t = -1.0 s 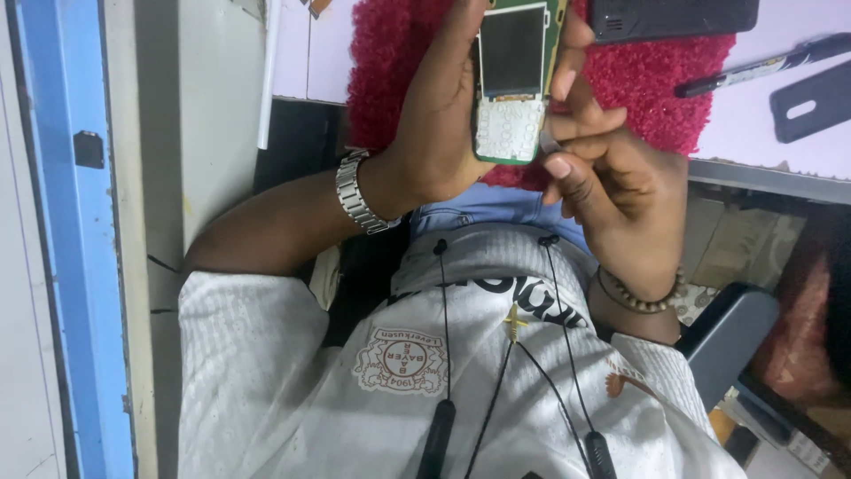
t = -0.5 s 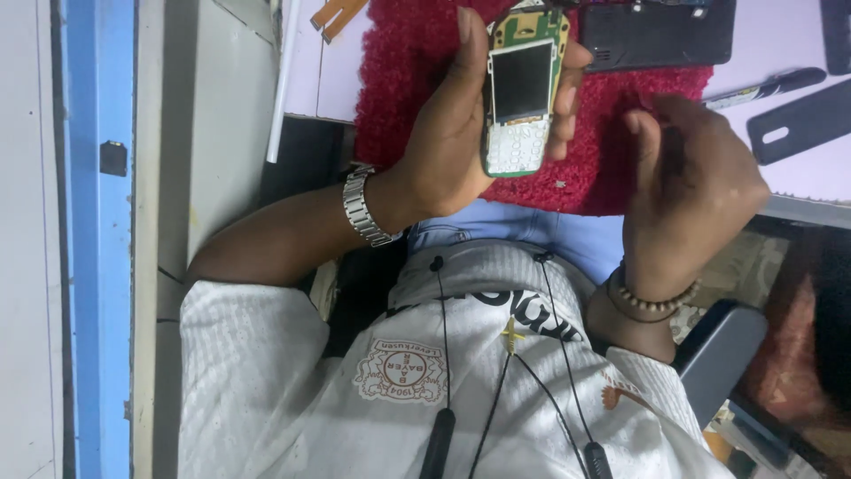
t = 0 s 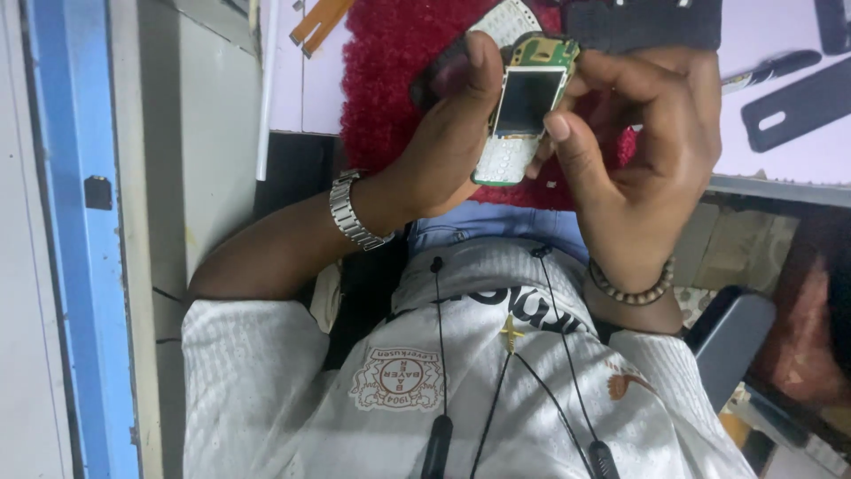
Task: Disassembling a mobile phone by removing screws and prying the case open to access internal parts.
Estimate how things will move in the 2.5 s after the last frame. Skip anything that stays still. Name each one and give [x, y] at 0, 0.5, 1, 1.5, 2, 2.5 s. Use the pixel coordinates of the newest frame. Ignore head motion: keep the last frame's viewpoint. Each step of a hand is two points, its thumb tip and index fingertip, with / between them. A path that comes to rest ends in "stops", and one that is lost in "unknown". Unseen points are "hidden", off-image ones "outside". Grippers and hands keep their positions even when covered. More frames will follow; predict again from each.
green phone circuit board with screen and white keypad: [524, 112] [530, 120] [532, 117] [546, 107] [613, 59] [620, 67]
left hand: [479, 47]/[571, 81] [479, 57]/[568, 116] [483, 48]/[558, 144] [479, 52]/[569, 99] [529, 85]/[589, 83] [562, 123]/[573, 95]
right hand: [559, 109]/[596, 61] [584, 67]/[596, 76] [594, 53]/[598, 77] [618, 48]/[614, 70] [709, 5]/[700, 34] [631, 38]/outside

